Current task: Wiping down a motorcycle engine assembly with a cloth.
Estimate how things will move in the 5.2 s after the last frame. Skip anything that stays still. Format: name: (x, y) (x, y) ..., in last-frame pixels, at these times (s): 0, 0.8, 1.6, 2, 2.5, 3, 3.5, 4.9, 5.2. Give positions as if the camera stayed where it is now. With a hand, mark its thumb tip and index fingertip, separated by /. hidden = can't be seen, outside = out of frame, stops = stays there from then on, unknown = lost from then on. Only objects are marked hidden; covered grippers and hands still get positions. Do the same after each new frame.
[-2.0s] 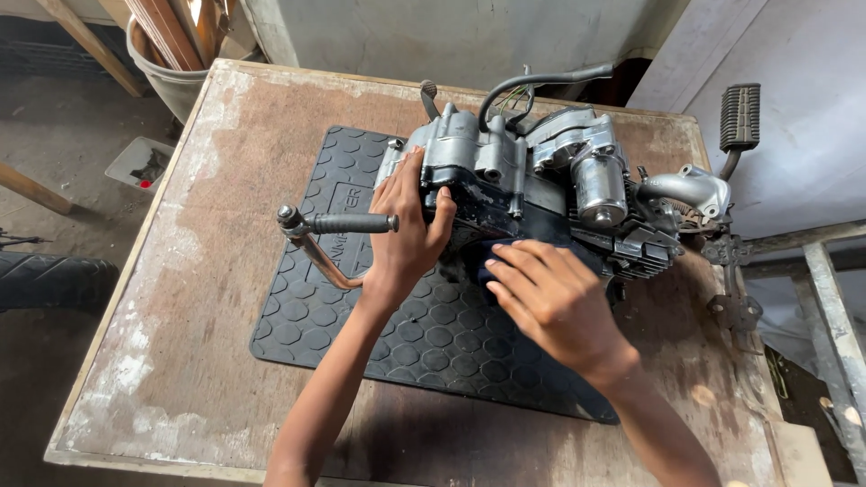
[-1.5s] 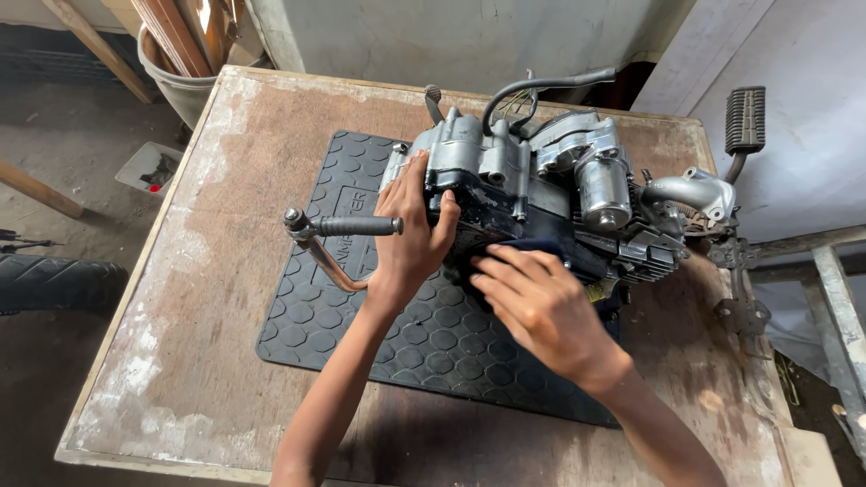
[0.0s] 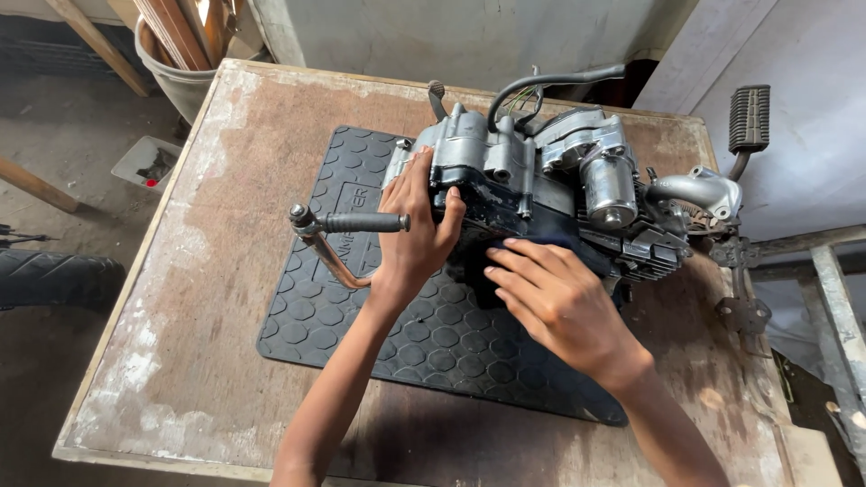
dark blue cloth: (507, 264) (513, 257) (530, 259) (523, 266) (498, 274) (528, 263) (518, 267) (511, 274) (548, 261)
left hand: (457, 193)/(433, 150) (458, 192)/(434, 150) (503, 295)/(516, 253) (519, 316)/(519, 248) (492, 322)/(493, 265) (508, 309)/(526, 256) (502, 316)/(513, 259) (513, 333)/(512, 270) (539, 313)/(558, 259)
right hand: (496, 286)/(491, 275) (502, 276)/(497, 268) (581, 249)/(546, 244) (582, 190)/(582, 171) (586, 192)/(580, 189) (587, 193)/(578, 191) (588, 195)/(580, 194) (589, 199)/(581, 198) (589, 203)/(580, 200)

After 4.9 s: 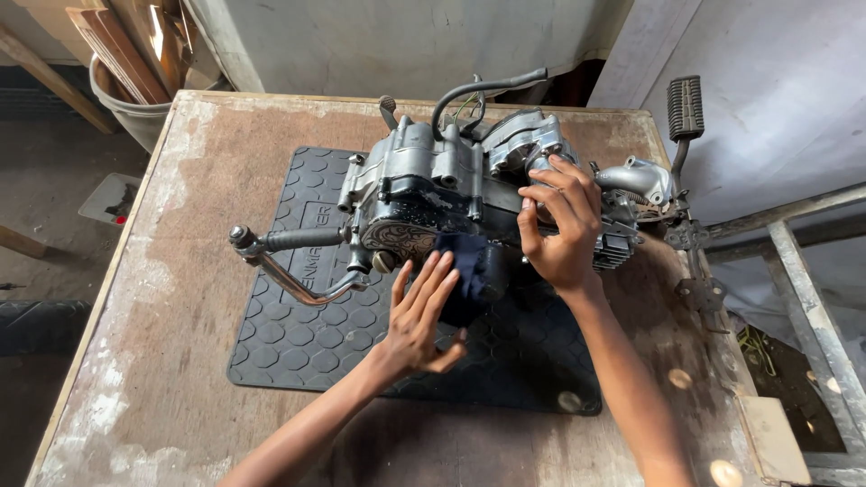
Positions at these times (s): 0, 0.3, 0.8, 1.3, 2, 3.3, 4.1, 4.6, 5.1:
dark blue cloth: (461, 273) (493, 257) (488, 262) (450, 286) (447, 285) (476, 273) (468, 279) (500, 263) (497, 262)
left hand: (469, 331)/(460, 270) (490, 309)/(501, 254) (480, 316)/(486, 252) (454, 338)/(448, 280) (452, 334)/(449, 281) (466, 322)/(472, 274) (465, 324)/(457, 277) (489, 306)/(505, 255) (489, 312)/(501, 250)

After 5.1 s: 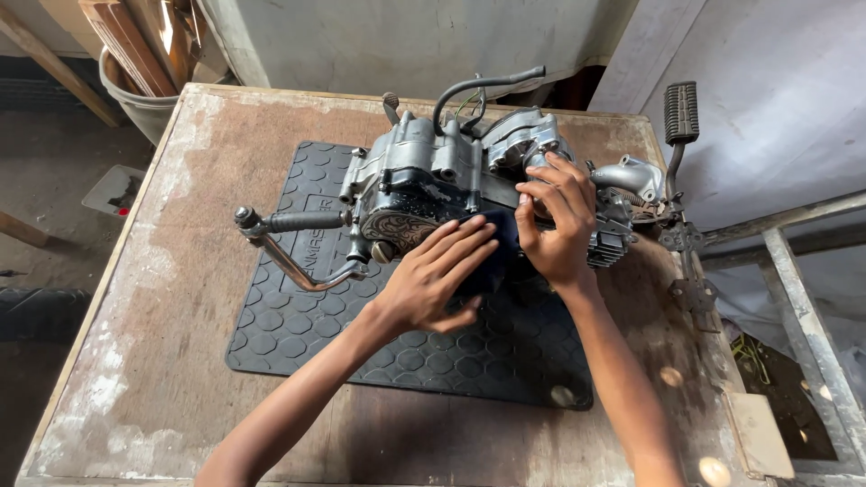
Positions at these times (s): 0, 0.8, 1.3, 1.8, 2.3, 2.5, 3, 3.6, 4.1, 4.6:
dark blue cloth: (492, 250) (496, 254) (466, 266) (486, 255) (488, 253) (492, 252) (486, 253) (461, 267) (488, 255) (492, 254)
left hand: (484, 299)/(497, 239) (492, 302)/(507, 243) (463, 315)/(463, 266) (471, 302)/(487, 256) (486, 300)/(498, 249) (492, 297)/(506, 250) (478, 302)/(486, 250) (466, 319)/(457, 270) (474, 305)/(490, 259) (480, 301)/(502, 255)

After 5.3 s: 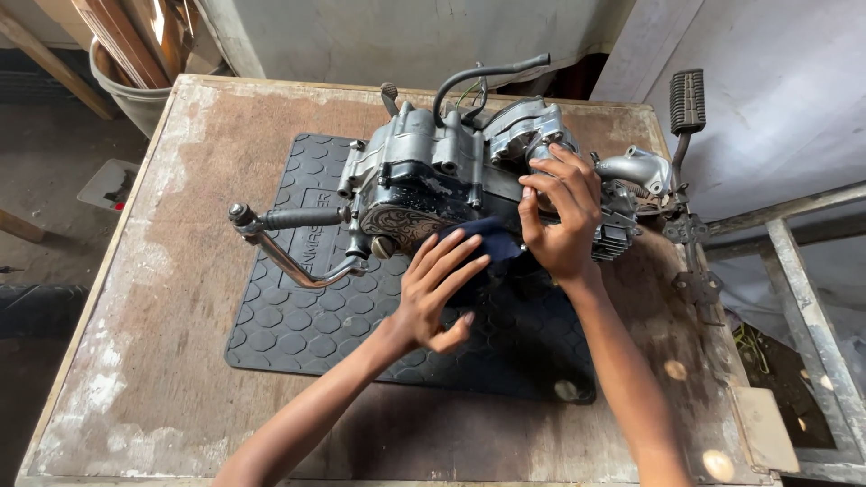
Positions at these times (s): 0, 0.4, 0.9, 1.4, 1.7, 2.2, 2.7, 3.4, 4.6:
dark blue cloth: (486, 252) (470, 261) (499, 250) (475, 254) (498, 251) (474, 257) (460, 267) (476, 261) (494, 251)
left hand: (476, 316)/(491, 256) (468, 319)/(472, 265) (496, 296)/(512, 249) (470, 317)/(472, 254) (498, 297)/(514, 251) (468, 311)/(474, 256) (464, 319)/(462, 271) (474, 316)/(483, 261) (490, 293)/(513, 242)

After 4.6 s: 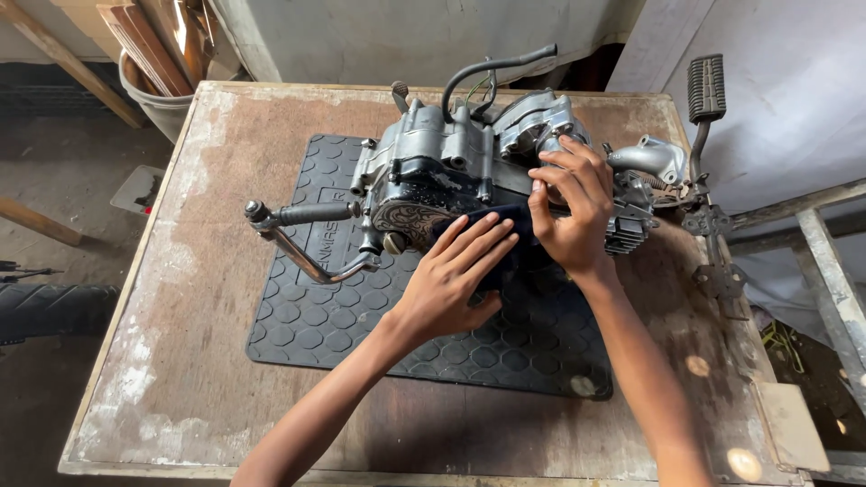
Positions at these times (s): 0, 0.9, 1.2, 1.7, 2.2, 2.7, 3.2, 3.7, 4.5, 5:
dark blue cloth: (501, 243) (489, 237) (474, 256) (491, 244) (497, 235) (484, 247) (492, 243) stops
left hand: (497, 286)/(519, 234) (510, 282)/(524, 243) (474, 309)/(487, 266) (494, 288)/(510, 240) (508, 280)/(524, 229) (486, 302)/(498, 241) (491, 303)/(505, 242) (513, 281)/(525, 226) (510, 275)/(527, 231) (493, 286)/(506, 236)

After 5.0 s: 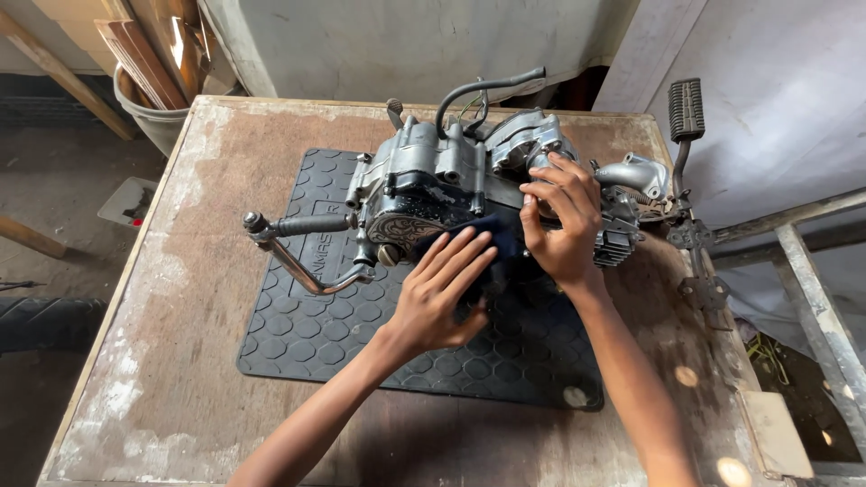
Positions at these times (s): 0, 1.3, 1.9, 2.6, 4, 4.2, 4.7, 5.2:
dark blue cloth: (482, 253) (471, 267) (487, 253) (479, 249) (479, 249) (472, 256) (478, 254) (471, 263)
left hand: (487, 296)/(499, 247) (472, 325)/(491, 276) (502, 292)/(518, 257) (504, 287)/(520, 253) (515, 292)/(521, 242) (504, 317)/(508, 257) (510, 304)/(515, 251) (502, 315)/(509, 266)

